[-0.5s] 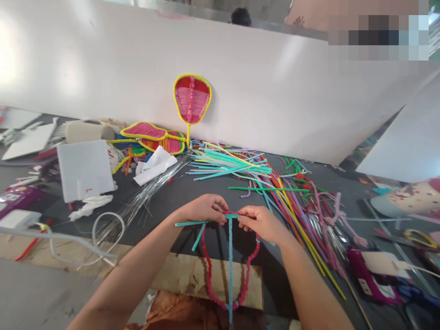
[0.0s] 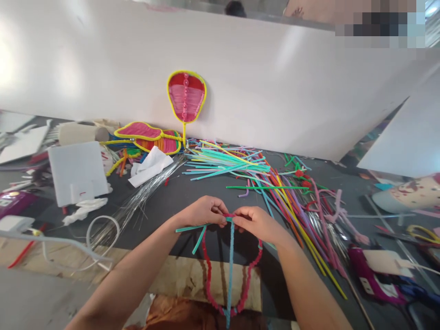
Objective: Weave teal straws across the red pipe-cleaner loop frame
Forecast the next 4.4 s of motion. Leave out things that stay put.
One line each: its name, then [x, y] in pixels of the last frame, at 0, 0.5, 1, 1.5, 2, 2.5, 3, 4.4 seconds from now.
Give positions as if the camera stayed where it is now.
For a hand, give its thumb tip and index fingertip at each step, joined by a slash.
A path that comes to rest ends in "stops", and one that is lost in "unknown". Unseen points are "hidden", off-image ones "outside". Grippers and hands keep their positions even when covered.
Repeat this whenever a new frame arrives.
red pipe-cleaner loop frame with blue stem: [231, 266] [236, 264] [238, 267] [241, 259] [241, 255] [243, 252] stops
teal pipe cleaner: [230, 221] [235, 220] [237, 221] [238, 213] [236, 209] [240, 208] [238, 206] [237, 206]
left hand: [227, 222]/[228, 217] [224, 226]/[227, 221] [222, 227]/[227, 223] [223, 217]/[227, 215] [222, 207]/[224, 209] [227, 213]/[231, 208] [230, 200]/[226, 200] [232, 212]/[229, 210]
right hand: [233, 218]/[232, 223] [240, 219]/[240, 223] [242, 221]/[241, 225] [243, 212]/[240, 208] [237, 208]/[234, 210] stops

